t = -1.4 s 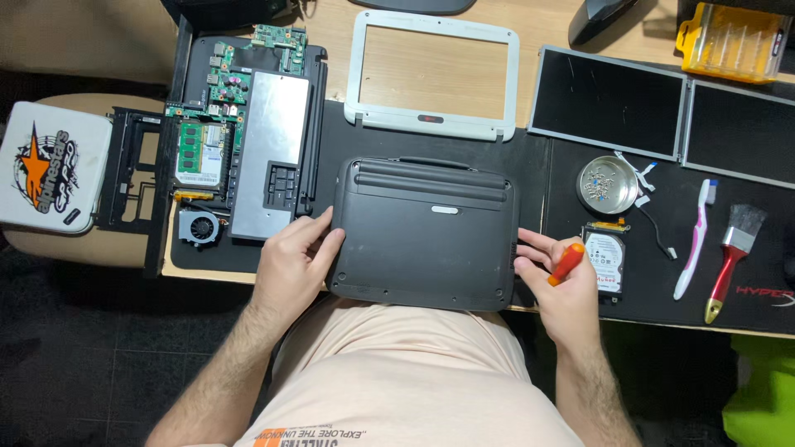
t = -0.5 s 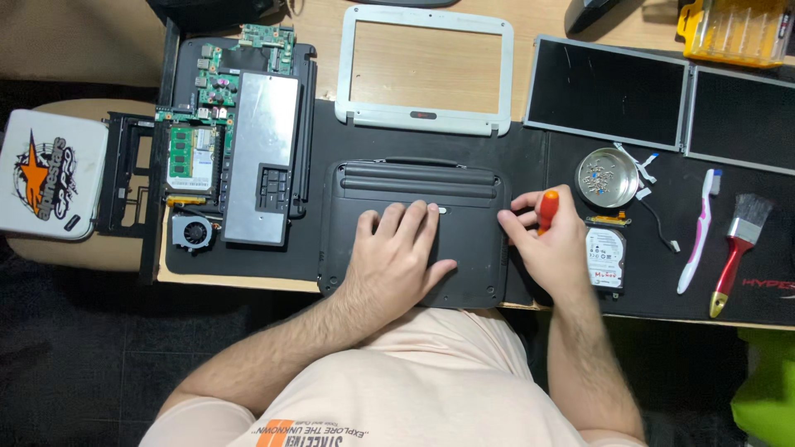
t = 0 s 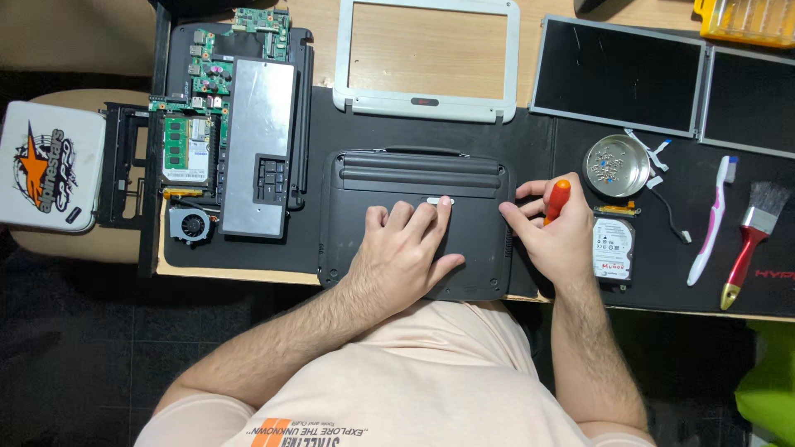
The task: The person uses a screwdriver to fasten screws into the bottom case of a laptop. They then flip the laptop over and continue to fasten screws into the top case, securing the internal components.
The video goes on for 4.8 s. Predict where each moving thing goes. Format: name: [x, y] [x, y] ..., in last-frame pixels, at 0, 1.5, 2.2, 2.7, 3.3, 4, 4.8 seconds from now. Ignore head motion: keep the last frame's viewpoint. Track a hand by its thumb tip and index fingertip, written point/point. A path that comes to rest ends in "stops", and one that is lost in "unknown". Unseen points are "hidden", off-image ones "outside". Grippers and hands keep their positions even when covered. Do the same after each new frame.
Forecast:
orange and red screwdriver: [556, 202] [500, 239] [496, 243] [500, 239] [538, 253] [559, 147] [549, 60]
black laptop battery pack: [420, 175] [420, 175] [420, 171] [431, 166] [429, 173] [441, 177] [435, 68]
left hand: [462, 255]/[447, 202] [465, 261]/[452, 201] [445, 242]/[445, 197] [413, 167]/[409, 154] [392, 178]/[398, 156] [401, 234]/[404, 177] [356, 93]/[398, 41]
right hand: [507, 204]/[542, 202] [473, 221]/[489, 230] [475, 221]/[483, 232] [474, 218]/[486, 225] [491, 235]/[528, 256] [511, 146]/[539, 157] [496, 84]/[533, 75]

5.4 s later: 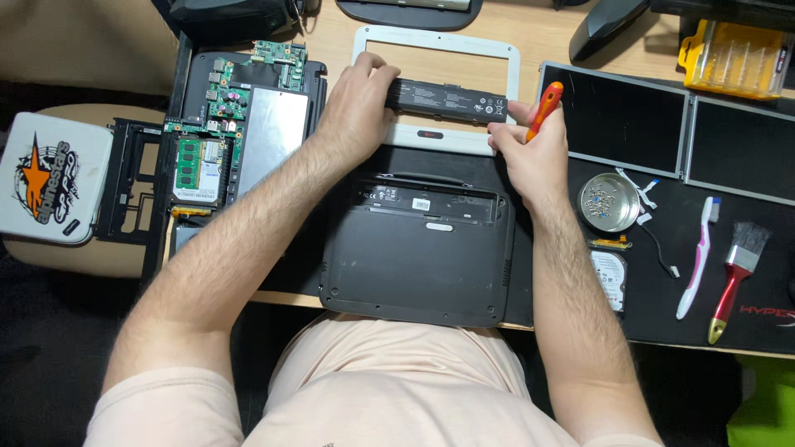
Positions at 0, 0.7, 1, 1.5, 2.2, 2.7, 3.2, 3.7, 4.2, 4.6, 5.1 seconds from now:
orange and red screwdriver: [543, 112] [501, 115] [497, 103] [493, 98] [524, 151] [487, 197] [485, 205] [463, 206] [470, 201] [475, 199] [476, 198]
black laptop battery pack: [442, 101] [441, 62] stops
left hand: [380, 112]/[394, 73] [416, 146]/[399, 101] [432, 140]/[397, 87] [424, 133]/[391, 84] [380, 247]/[343, 186] [415, 279]/[383, 216] [401, 286]/[380, 221] [386, 280]/[377, 231] [382, 278]/[375, 239] stops
right hand: [497, 127]/[526, 120] [474, 133]/[488, 108] [472, 124]/[489, 106] [468, 123]/[492, 113] [511, 143]/[493, 164] [465, 197]/[487, 188] [461, 202]/[479, 196] [455, 202]/[454, 201] [469, 201]/[481, 186] [480, 187]/[472, 187] [477, 191]/[475, 169]

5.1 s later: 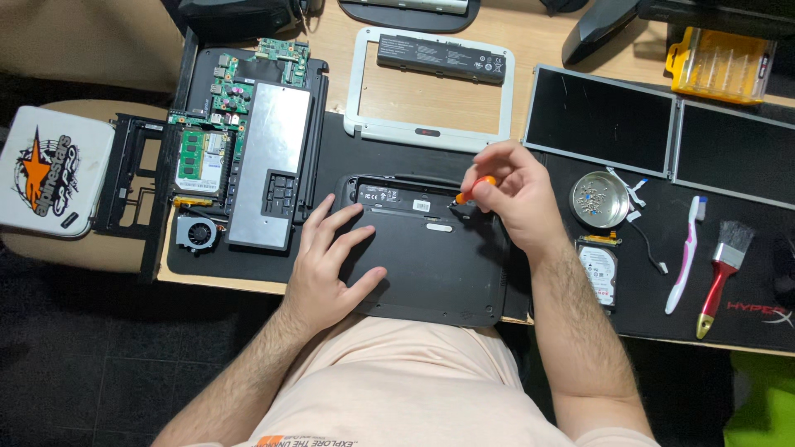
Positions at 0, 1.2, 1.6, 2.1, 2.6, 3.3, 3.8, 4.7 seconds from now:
orange and red screwdriver: [473, 190] [470, 184] [469, 184] [471, 180] [467, 178] [611, 160] [656, 175] [378, 168]
right hand: [474, 184]/[473, 163] [484, 167]/[466, 150] [485, 169]/[464, 154] [467, 180]/[471, 162] [453, 187]/[459, 169] [618, 149]/[617, 146] [629, 179]/[641, 178] [369, 183]/[374, 155]

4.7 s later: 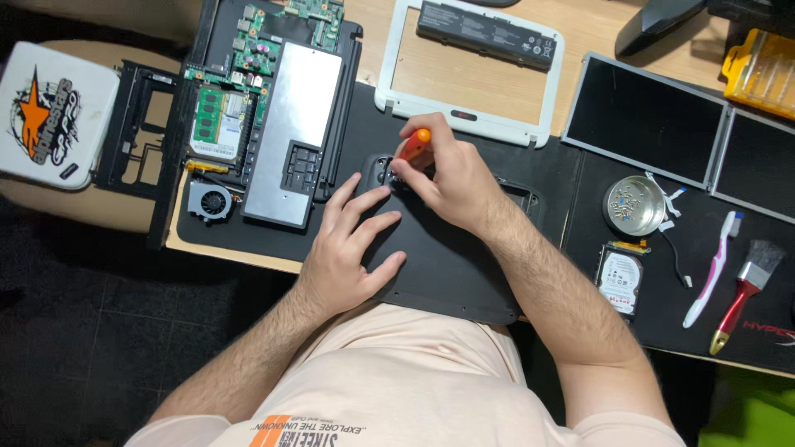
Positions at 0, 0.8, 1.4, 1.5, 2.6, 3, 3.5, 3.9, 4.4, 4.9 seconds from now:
orange and red screwdriver: [411, 149] [414, 148] [402, 158] stops
right hand: [399, 164]/[409, 135] [399, 161]/[412, 123] [408, 158]/[396, 122] [406, 162]/[407, 141] [422, 141]/[395, 130] [422, 146]/[402, 131] [413, 153]/[397, 148] [421, 142]/[396, 144] [426, 149]/[399, 133] [414, 149]/[398, 143]

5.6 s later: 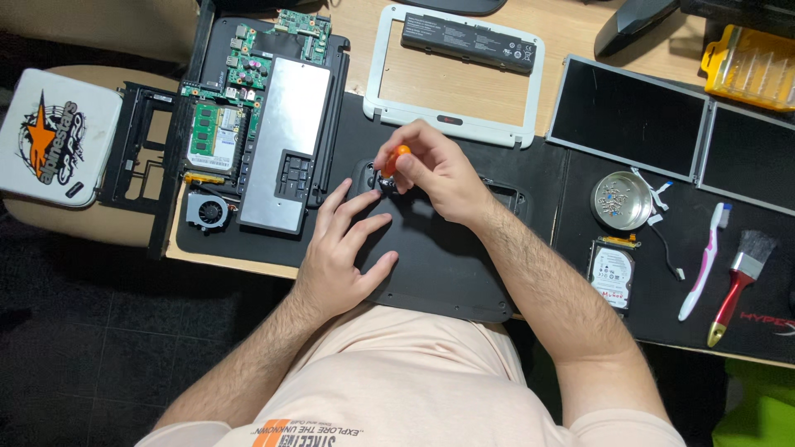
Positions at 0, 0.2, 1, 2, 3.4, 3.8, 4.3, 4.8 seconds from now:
orange and red screwdriver: [395, 161] [395, 157] [397, 154] [611, 184] [586, 229] [542, 181] [523, 188] [511, 189]
left hand: [396, 252]/[391, 217] [396, 251]/[391, 217] [394, 251]/[391, 217] [395, 254]/[390, 219] [398, 259]/[380, 202] [399, 255]/[389, 213] stops
right hand: [396, 156]/[385, 149] [406, 146]/[382, 133] [393, 156]/[375, 138] [569, 191]/[600, 175] [544, 221]/[542, 226] [518, 180]/[537, 171] [503, 179]/[519, 178] [495, 183]/[519, 172]

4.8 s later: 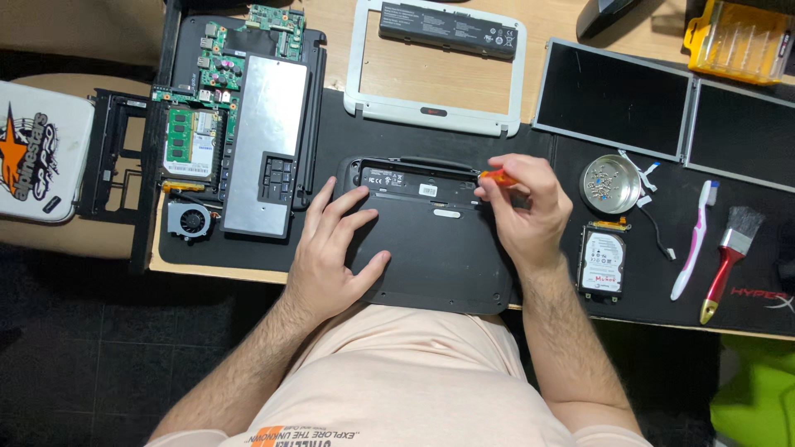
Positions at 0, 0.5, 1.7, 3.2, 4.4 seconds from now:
orange and red screwdriver: [499, 179] [498, 178] [507, 171] [610, 166] [496, 162]
right hand: [482, 173]/[506, 161] [507, 182]/[502, 167] [538, 165]/[510, 147] [658, 172]/[628, 149] [470, 176]/[497, 134]

